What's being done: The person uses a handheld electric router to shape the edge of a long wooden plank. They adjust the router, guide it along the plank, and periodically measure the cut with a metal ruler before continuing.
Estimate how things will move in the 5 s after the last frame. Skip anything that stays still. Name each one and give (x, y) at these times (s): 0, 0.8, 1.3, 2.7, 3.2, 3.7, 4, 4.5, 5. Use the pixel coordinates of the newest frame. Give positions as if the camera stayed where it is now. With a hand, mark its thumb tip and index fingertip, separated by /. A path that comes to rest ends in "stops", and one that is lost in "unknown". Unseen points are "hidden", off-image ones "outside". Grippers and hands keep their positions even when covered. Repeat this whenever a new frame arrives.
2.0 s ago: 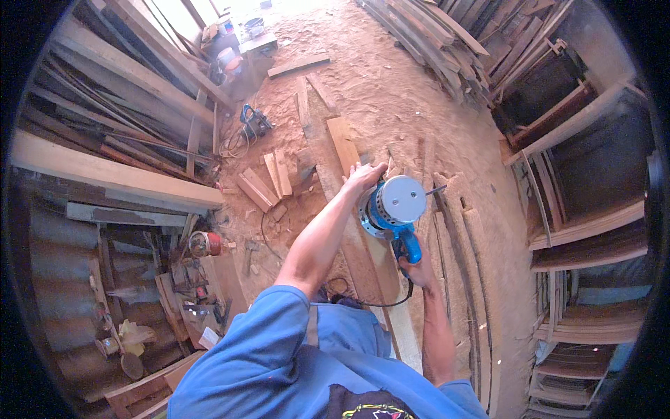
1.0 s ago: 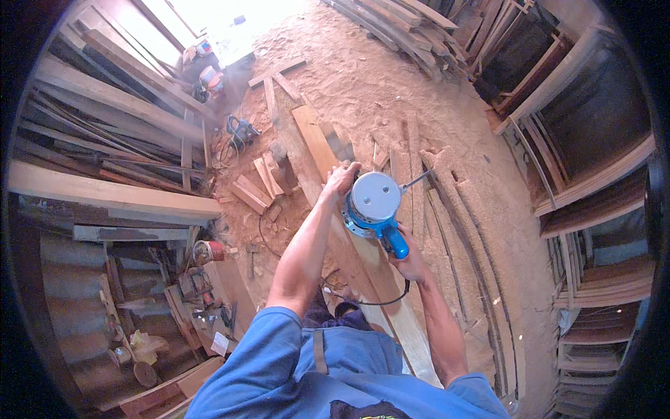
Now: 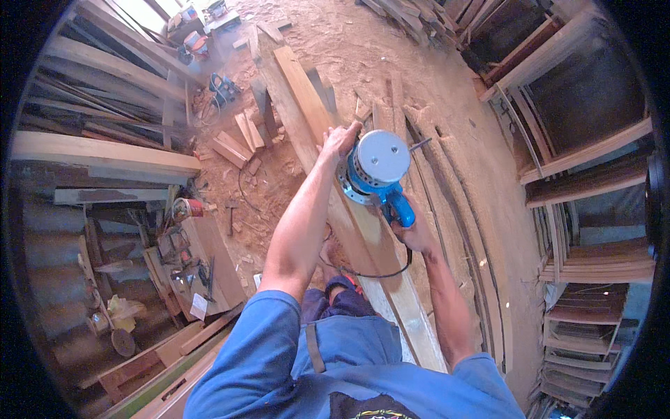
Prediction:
blue handheld electric router: (377, 168) (397, 201) (410, 226) (430, 313) (441, 338) (450, 358) (451, 367) (454, 382) (454, 389)
left hand: (357, 128)/(350, 131) (377, 156)/(364, 157) (391, 183)/(378, 181) (418, 277)/(403, 264) (432, 306)/(412, 289) (445, 336)/(425, 320) (448, 349)/(431, 334) (451, 366)/(435, 352) (452, 376)/(438, 361)
right hand: (395, 226)/(395, 193) (409, 261)/(410, 231) (420, 286)/(424, 258) (437, 359)/(445, 342) (443, 376)/(449, 363) (448, 388)/(456, 374) (447, 393)/(454, 378) (452, 404)/(459, 391) (451, 410)/(460, 398)

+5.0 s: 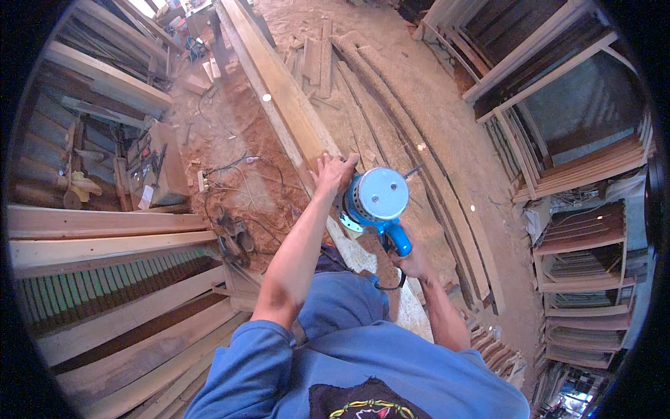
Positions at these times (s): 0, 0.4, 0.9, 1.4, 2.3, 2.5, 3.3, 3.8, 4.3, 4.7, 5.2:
blue handheld electric router: (376, 200) (378, 216) (380, 213) (376, 202) (363, 180) (361, 173) (340, 135) (325, 111) (317, 97) (307, 83) (306, 87)
left hand: (356, 158)/(341, 158) (362, 171)/(345, 169) (359, 169)/(346, 170) (358, 157)/(337, 162) (299, 155)/(290, 142) (300, 164)/(296, 144) (295, 174)/(300, 149) (298, 175)/(302, 147) (305, 180)/(306, 149) (306, 183)/(306, 152) (259, 111)/(262, 99)
right hand: (391, 255)/(393, 219) (390, 272)/(394, 236) (390, 271)/(397, 230) (387, 262)/(392, 221) (375, 242)/(378, 199) (372, 236)/(375, 194) (353, 198)/(357, 163) (339, 168)/(337, 142) (333, 149)/(330, 125) (320, 132)/(318, 113) (315, 130)/(320, 100)

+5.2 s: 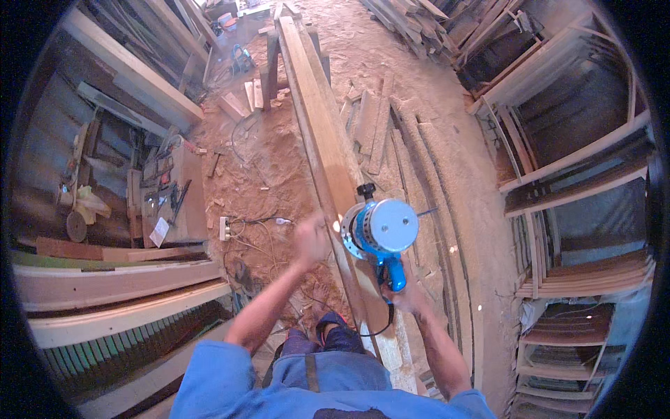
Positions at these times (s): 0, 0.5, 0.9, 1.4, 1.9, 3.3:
blue handheld electric router: (383, 230) (377, 234) (367, 215) (361, 190) (356, 165) (345, 130)
left hand: (319, 231)/(324, 216) (320, 160)/(312, 144) (318, 162)/(309, 146) (318, 166)/(310, 150) (310, 169)/(315, 156) (300, 83)/(282, 78)
right hand: (382, 291)/(395, 254) (378, 290)/(392, 252) (371, 273)/(383, 236) (363, 250)/(377, 209) (357, 219)/(371, 180) (343, 174)/(351, 151)

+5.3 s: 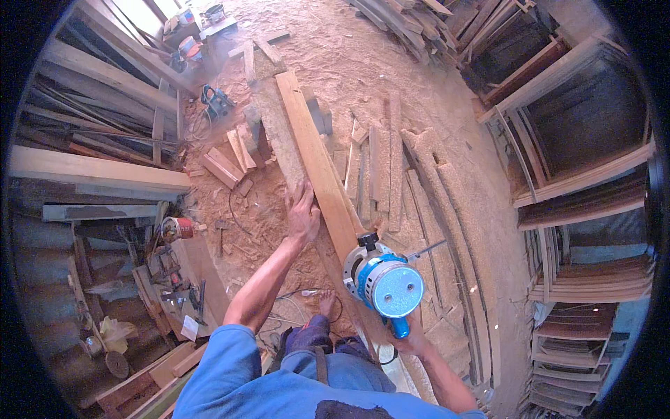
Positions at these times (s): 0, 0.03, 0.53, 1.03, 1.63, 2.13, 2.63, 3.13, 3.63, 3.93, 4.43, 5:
blue handheld electric router: (386, 285) (386, 285) (378, 246) (368, 220) (357, 190) (350, 163) (343, 141) (340, 137) (331, 124) (330, 124) (322, 102) (315, 84)
left hand: (313, 207)/(310, 181) (313, 207)/(310, 181) (314, 208)/(311, 181) (314, 208)/(311, 181) (314, 210)/(313, 183) (317, 213)/(314, 188) (317, 214)/(317, 187) (286, 115)/(286, 95) (284, 119)/(286, 101) (284, 121)/(285, 103) (284, 122)/(286, 103) (286, 125)/(288, 108)
right hand: (384, 337)/(390, 311) (384, 336)/(390, 308) (377, 303)/(378, 280) (370, 279)/(377, 243) (358, 252)/(375, 211) (349, 225)/(366, 187) (342, 202)/(359, 165) (340, 192)/(353, 158) (333, 176)/(347, 135) (332, 173)/(351, 132) (322, 147)/(341, 113) (316, 127)/(330, 97)

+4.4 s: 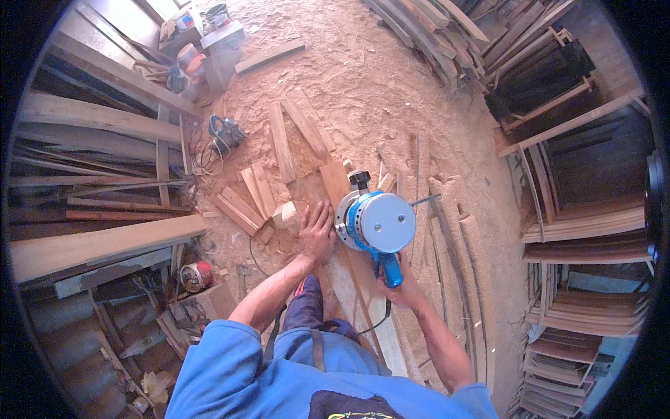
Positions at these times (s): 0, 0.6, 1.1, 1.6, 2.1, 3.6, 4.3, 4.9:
blue handheld electric router: (378, 223) (370, 198) (360, 173) (381, 177) (454, 352) (303, 413) (294, 406) (281, 399)
long grooved wooden plank: (365, 281) (365, 281) (365, 281) (365, 281) (369, 301) (359, 317) (362, 330) (365, 340)
left hand: (330, 230)/(330, 207) (331, 233)/(333, 212) (331, 234)/(332, 209) (329, 234)/(330, 210) (366, 299)/(391, 283) (351, 295)/(358, 288) (349, 294)/(357, 289) (356, 278)/(348, 253)
right hand: (379, 282)/(399, 243) (373, 261)/(388, 222) (362, 233)/(372, 206) (357, 230)/(367, 217) (425, 373)/(436, 367) (300, 416)/(295, 416) (288, 408)/(286, 408) (273, 399)/(271, 401)

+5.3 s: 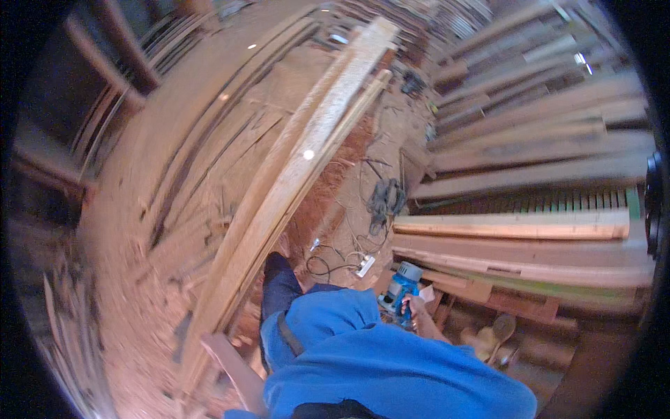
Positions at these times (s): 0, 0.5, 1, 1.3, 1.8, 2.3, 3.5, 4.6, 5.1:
blue handheld electric router: (401, 290) (394, 301) (375, 328) (359, 340) (360, 340) (361, 346) (399, 338) (219, 349) (186, 340)
long grooved wooden plank: (281, 218) (244, 182) (383, 66) (486, 96) (580, 180) (568, 257) (500, 297) stops
left hand: (188, 331)/(184, 341) (122, 165)/(109, 157) (355, 12)/outside (476, 63)/(458, 46) (555, 210)/(553, 179) (544, 269)/(558, 239) (602, 260)/(609, 272) (570, 387)/(579, 393) (294, 374)/(278, 383)
right hand: (403, 298)/(404, 299) (392, 309)/(392, 309) (368, 334)/(369, 335) (354, 344)/(352, 345) (360, 342)/(356, 340) (364, 354)/(359, 348) (396, 337)/(388, 345) (215, 340)/(207, 344) (208, 312)/(201, 311)

